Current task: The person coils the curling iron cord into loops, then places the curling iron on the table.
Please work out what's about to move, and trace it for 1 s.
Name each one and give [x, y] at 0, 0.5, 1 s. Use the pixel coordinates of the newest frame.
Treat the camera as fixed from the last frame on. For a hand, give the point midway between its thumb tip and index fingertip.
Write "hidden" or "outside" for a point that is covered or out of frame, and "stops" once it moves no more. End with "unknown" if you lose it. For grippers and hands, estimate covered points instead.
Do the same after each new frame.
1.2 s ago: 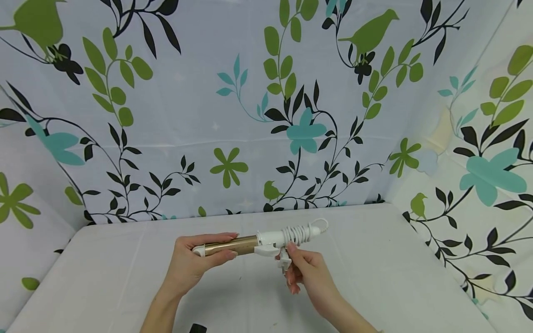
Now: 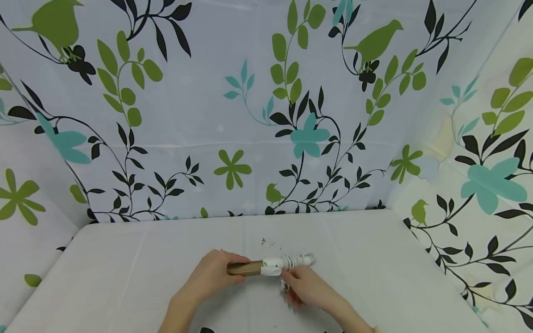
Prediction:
left hand: [244, 270] [245, 282] [241, 283]
right hand: [278, 282] [281, 290] [281, 293]

